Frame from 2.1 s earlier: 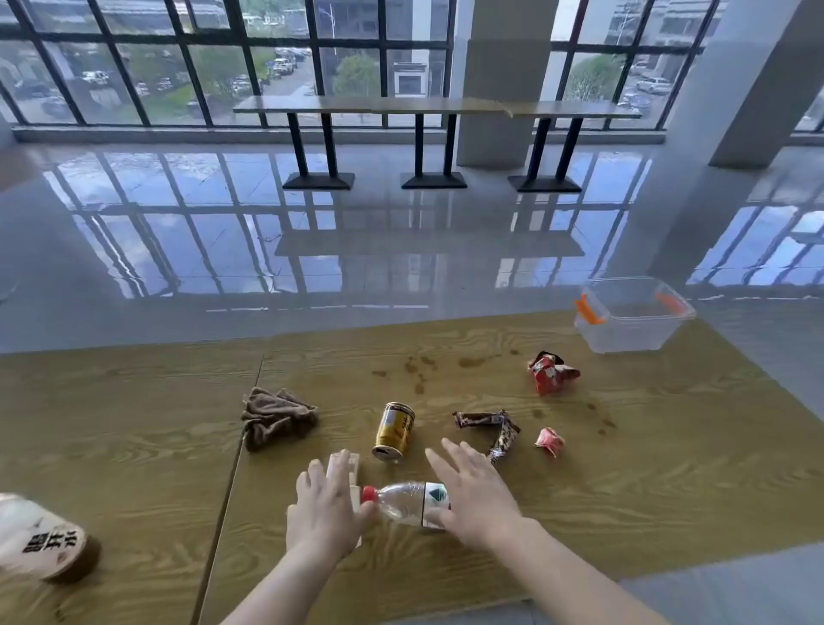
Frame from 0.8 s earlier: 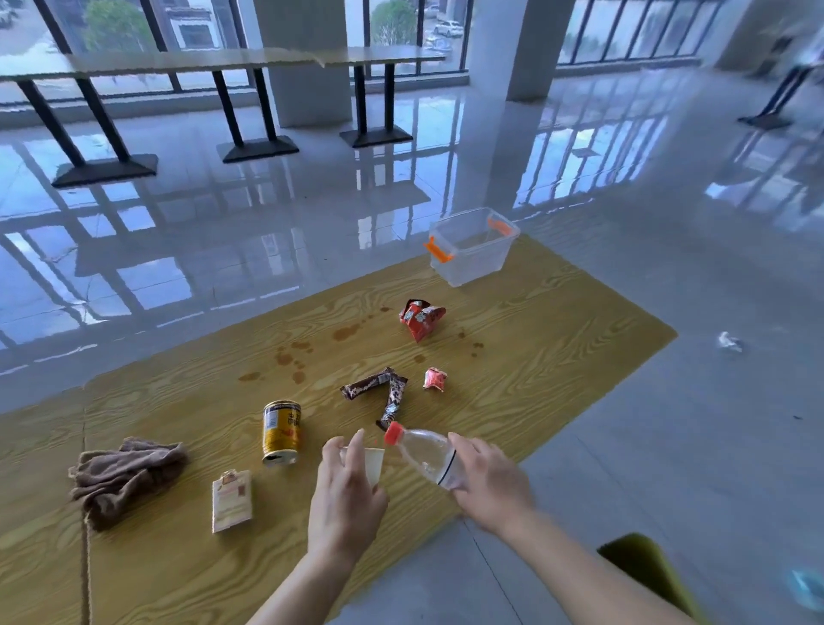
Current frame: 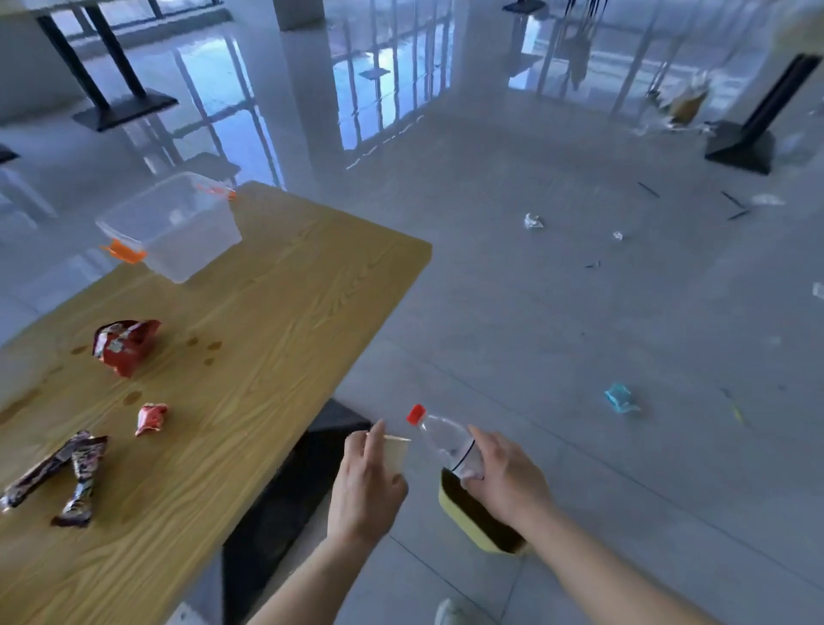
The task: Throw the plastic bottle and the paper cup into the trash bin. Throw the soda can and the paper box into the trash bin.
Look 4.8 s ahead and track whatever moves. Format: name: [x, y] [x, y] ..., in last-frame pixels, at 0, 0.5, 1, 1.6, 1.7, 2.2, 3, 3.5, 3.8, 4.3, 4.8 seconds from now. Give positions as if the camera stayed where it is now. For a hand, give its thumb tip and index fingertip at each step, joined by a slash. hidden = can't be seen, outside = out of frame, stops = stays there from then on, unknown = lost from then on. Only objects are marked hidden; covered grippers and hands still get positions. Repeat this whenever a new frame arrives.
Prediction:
clear plastic bottle with red cap: [461, 452] [508, 470] [507, 512] [491, 514] [493, 511] [485, 508] stops
white paper cup: [391, 454] [459, 464] [466, 488] [470, 495] [465, 486] [461, 491] [461, 491] hidden hidden hidden hidden
left hand: [401, 477]/[380, 419] [473, 468]/[459, 428] [477, 488]/[461, 456] [481, 494]/[477, 471] [481, 493]/[480, 470] [477, 477]/[475, 450] [385, 435]/[369, 388] [93, 526]/[35, 473] outside outside outside
right hand: [462, 467]/[472, 421] [512, 479]/[522, 451] [504, 499]/[517, 496] [500, 499]/[507, 495] [501, 500]/[508, 493] [505, 482]/[509, 471] [431, 413]/[438, 379] [184, 436]/[181, 389] outside outside outside

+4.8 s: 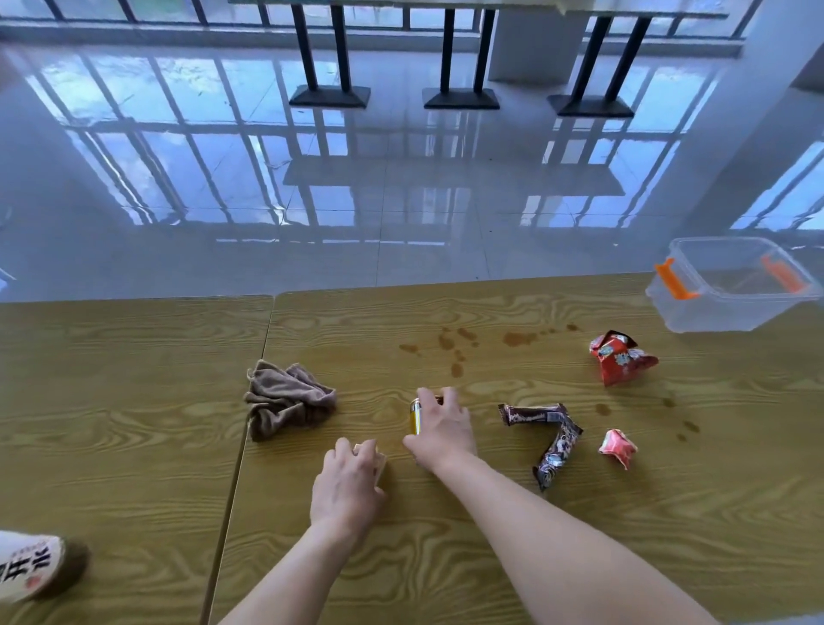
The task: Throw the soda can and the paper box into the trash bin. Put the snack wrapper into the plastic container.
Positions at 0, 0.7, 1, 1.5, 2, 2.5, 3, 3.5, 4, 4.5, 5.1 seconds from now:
yellow soda can: [422, 416] [573, 443] [716, 529] outside outside outside outside outside outside outside hidden
small beige paper box: [373, 464] [496, 422] [605, 465] outside outside outside outside outside outside outside hidden
left hand: [378, 486]/[376, 447] [506, 465]/[518, 414] [625, 509]/[653, 462] outside outside outside outside outside outside outside outside
right hand: [409, 438]/[420, 398] [559, 466]/[583, 413] [697, 550]/[741, 498] outside outside outside outside outside outside outside outside

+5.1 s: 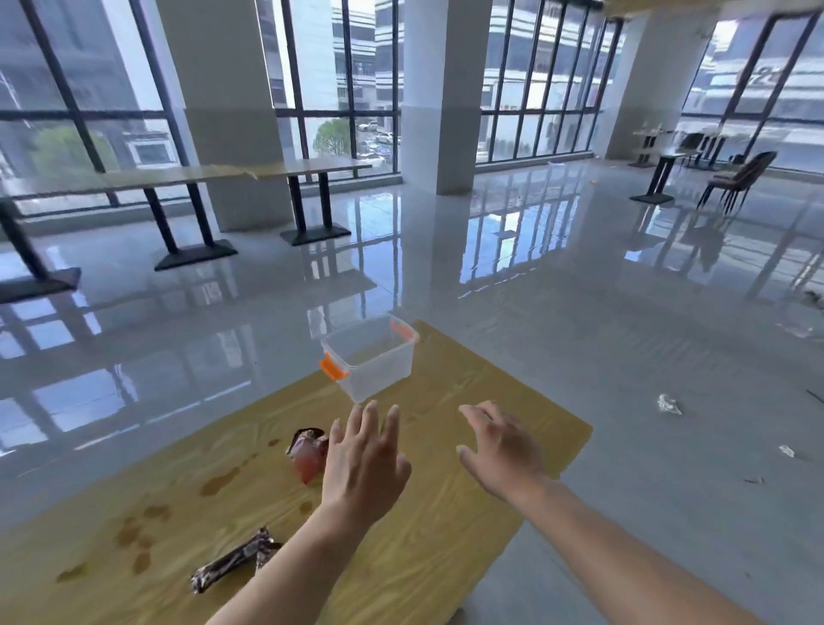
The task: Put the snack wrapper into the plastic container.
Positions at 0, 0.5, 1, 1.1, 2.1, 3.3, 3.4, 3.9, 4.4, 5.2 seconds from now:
clear plastic container with orange latches: [371, 357] [371, 357] [370, 362] [371, 364] [262, 410] outside outside outside stops
dark patterned snack wrapper: [266, 554] [266, 554] [266, 554] [266, 554] [266, 554] [266, 554] [266, 554] [266, 554] [269, 566] [150, 542]
small pink-red wrapper: [318, 536] [318, 536] [318, 536] [318, 536] [318, 536] [318, 536] [318, 536] [318, 536] [316, 550] [213, 524]
left hand: [400, 455]/[392, 404] [344, 390]/[333, 356] [350, 348]/[330, 328] [353, 352]/[332, 330] [224, 445]/[209, 408] outside outside [237, 610]/[236, 574] [251, 596]/[251, 566] [146, 576]/[133, 536]
right hand: [457, 442]/[461, 402] [410, 372]/[417, 349] [403, 334]/[405, 319] [404, 338]/[403, 322] [314, 355]/[287, 333] [130, 593]/[117, 553] [130, 583]/[129, 538] [295, 542]/[278, 520] [313, 543]/[301, 539] [215, 521]/[191, 516]

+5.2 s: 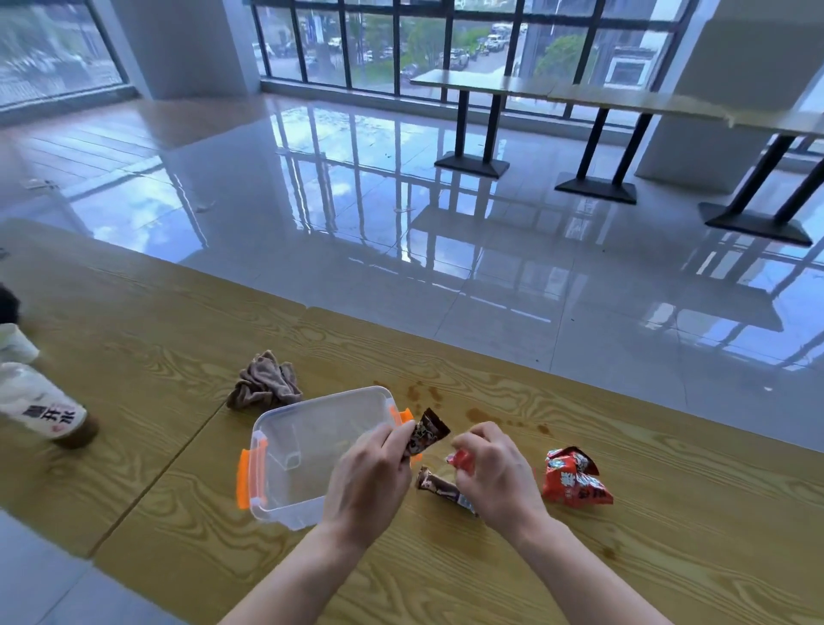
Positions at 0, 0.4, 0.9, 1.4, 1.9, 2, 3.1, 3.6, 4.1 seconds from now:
dark patterned snack wrapper: [420, 437] [332, 428] [335, 459] [331, 466] [327, 472] stops
brown snack bar wrapper: [444, 488] [444, 488] [444, 488] [444, 488] [444, 488] [432, 475] [490, 494] [453, 436] [339, 416]
small pink-red wrapper: [460, 460] [379, 438] [362, 462] [374, 459] stops
red snack bag: [574, 478] [574, 478] [574, 478] [574, 478] [574, 478] [574, 478] [551, 480] [522, 431] [422, 410]
left hand: [402, 463]/[415, 426] [309, 453]/[323, 420] [311, 469]/[314, 440] [367, 469]/[369, 436] [455, 502]/[467, 494] [468, 501]/[478, 497] [470, 505]/[483, 501] [445, 455]/[459, 427] [344, 429]/[350, 395]
right hand: [462, 467]/[452, 443] [380, 442]/[367, 421] [364, 445]/[352, 430] [427, 442]/[415, 418] [515, 487]/[505, 463] [542, 486]/[532, 461] [559, 488]/[543, 455] [526, 447]/[514, 410] [422, 427]/[412, 387]

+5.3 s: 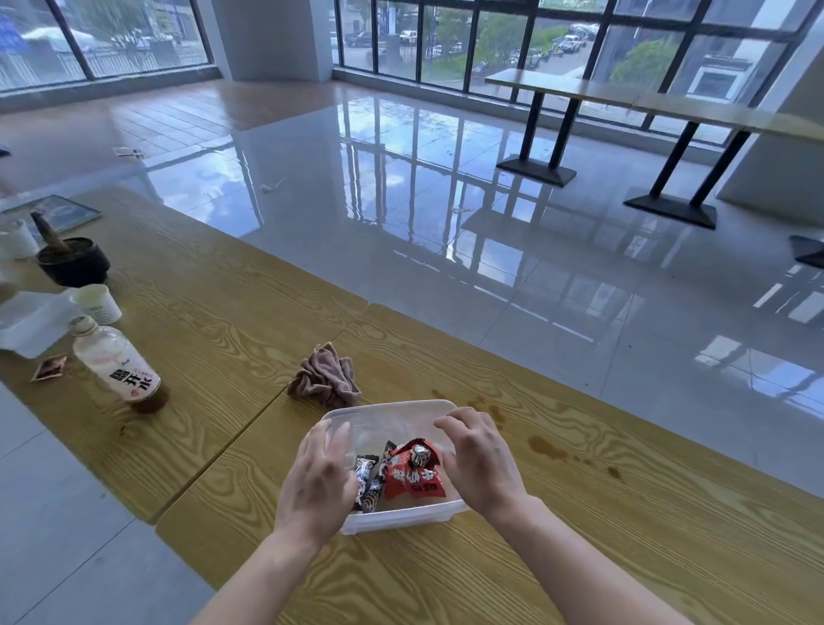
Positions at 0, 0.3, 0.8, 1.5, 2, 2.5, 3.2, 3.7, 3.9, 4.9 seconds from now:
clear plastic container with orange latches: [394, 465] [395, 466] [398, 465] [480, 458] [595, 484] [749, 545] outside outside outside outside
left hand: [347, 477]/[342, 429] [331, 476]/[327, 424] [328, 476]/[326, 427] [417, 448]/[414, 399] [528, 455]/[541, 431] [681, 502]/[701, 465] [822, 510]/outside outside outside [747, 484]/[736, 425]
right hand: [446, 447]/[437, 421] [449, 452]/[450, 420] [467, 453]/[456, 409] [558, 461]/[556, 417] [698, 510]/[698, 467] outside outside outside outside outside

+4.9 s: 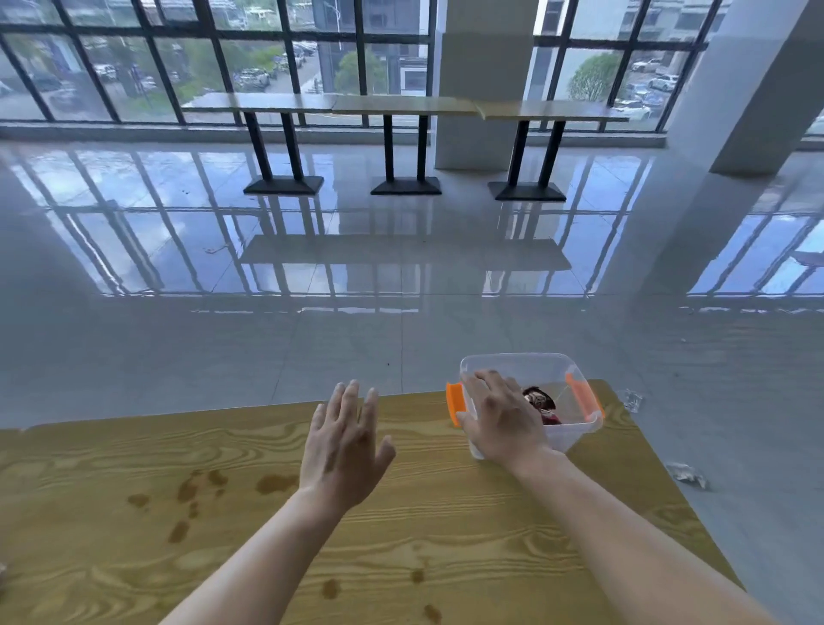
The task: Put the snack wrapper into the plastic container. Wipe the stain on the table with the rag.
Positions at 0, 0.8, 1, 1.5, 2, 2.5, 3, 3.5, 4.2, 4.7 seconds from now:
brown rag: outside outside outside outside [54, 582] [206, 584] outside outside [428, 569] [446, 564]
left hand: [389, 435]/[371, 387] outside outside outside outside outside/[161, 593] outside/[232, 586] outside/[234, 587] stops
right hand: [461, 410]/[466, 373] [142, 548]/[149, 491] [81, 577]/[88, 525] outside [93, 601]/[92, 593] outside/[206, 569] outside/[346, 617] outside [411, 585]/[433, 539] [430, 579]/[451, 540]

